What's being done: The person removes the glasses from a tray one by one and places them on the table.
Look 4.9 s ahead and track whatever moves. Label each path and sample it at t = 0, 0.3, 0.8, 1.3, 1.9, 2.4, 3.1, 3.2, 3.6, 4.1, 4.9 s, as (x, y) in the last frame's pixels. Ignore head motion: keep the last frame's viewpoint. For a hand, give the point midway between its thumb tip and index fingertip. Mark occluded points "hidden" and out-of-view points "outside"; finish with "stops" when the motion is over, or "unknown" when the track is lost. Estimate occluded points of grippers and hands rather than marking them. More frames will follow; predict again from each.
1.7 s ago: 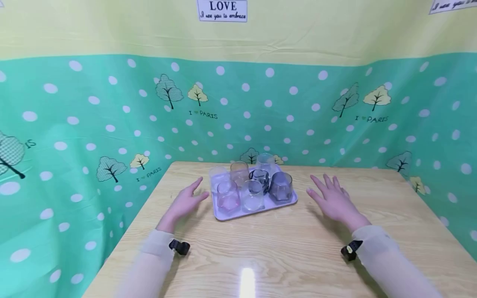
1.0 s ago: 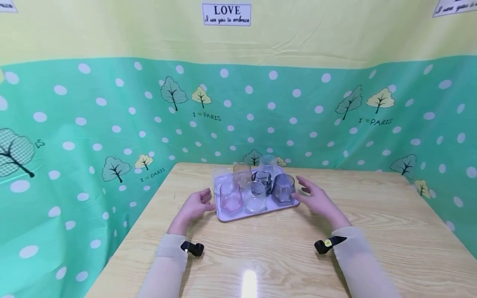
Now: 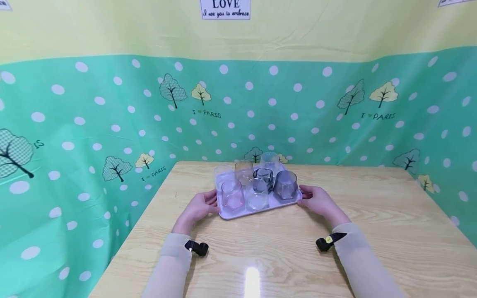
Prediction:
smoky gray glass: (285, 185) (286, 186) (286, 191) (284, 193) (285, 194) (284, 193) (286, 194) (288, 192) (311, 193) (320, 205) (321, 203)
clear faceted glass: (270, 163) (270, 163) (274, 167) (278, 169) stops
right hand: (298, 194) (298, 195) (298, 203) (298, 210) (297, 208) (290, 187) (284, 189) (286, 187) (310, 189) (319, 200) (319, 201)

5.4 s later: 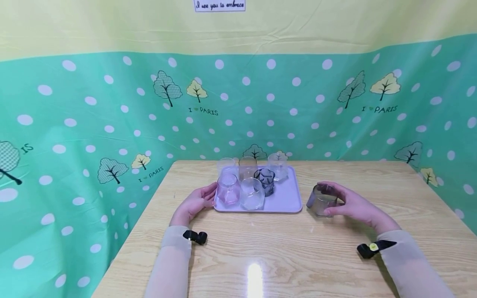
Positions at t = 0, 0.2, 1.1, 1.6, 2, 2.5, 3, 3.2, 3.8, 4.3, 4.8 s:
right hand: (320, 199) (321, 198) (310, 174) (268, 175) (250, 184) (247, 187) (247, 187) (247, 188) (248, 190) (247, 188) (247, 182)

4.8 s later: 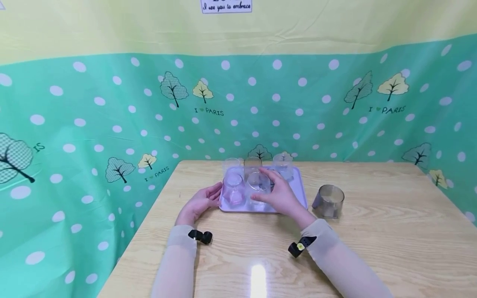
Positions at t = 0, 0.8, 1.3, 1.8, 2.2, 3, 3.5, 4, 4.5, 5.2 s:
clear faceted glass: (259, 187) (260, 187) (279, 178) (325, 171) (350, 178) (369, 200) (366, 204) stops
right hand: (253, 182) (254, 185) (275, 175) (324, 165) (351, 173) (369, 192) (366, 196) (365, 198) stops

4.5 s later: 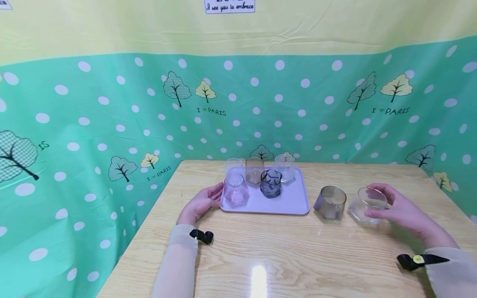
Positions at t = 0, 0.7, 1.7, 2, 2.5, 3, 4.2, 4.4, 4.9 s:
right hand: (368, 200) (365, 201) (372, 190) (371, 176) (302, 170) (272, 178) stops

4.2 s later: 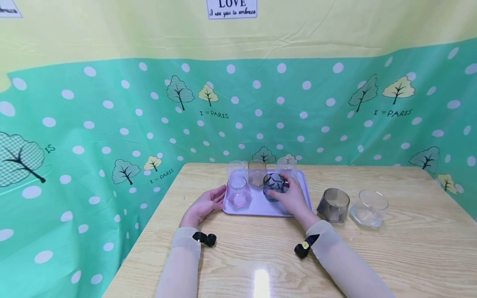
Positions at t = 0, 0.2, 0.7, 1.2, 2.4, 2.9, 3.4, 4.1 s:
dark textured glass with spout: (274, 187) (274, 187) (274, 188) (275, 188) (278, 186) (289, 182) (336, 180) (405, 184)
right hand: (274, 182) (273, 183) (274, 184) (273, 184) (278, 182) (288, 177) (339, 173) (415, 176)

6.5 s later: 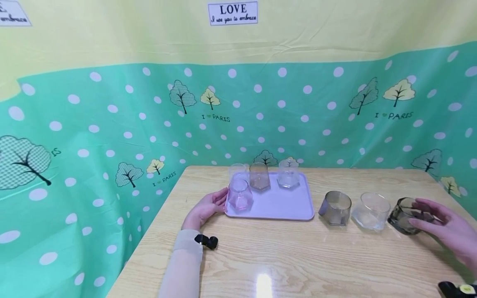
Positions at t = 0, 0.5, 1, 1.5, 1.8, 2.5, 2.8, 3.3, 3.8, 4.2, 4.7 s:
right hand: (411, 209) (412, 207) (427, 196) (378, 169) (311, 169) (286, 172) (287, 169) (289, 166) (287, 168) stops

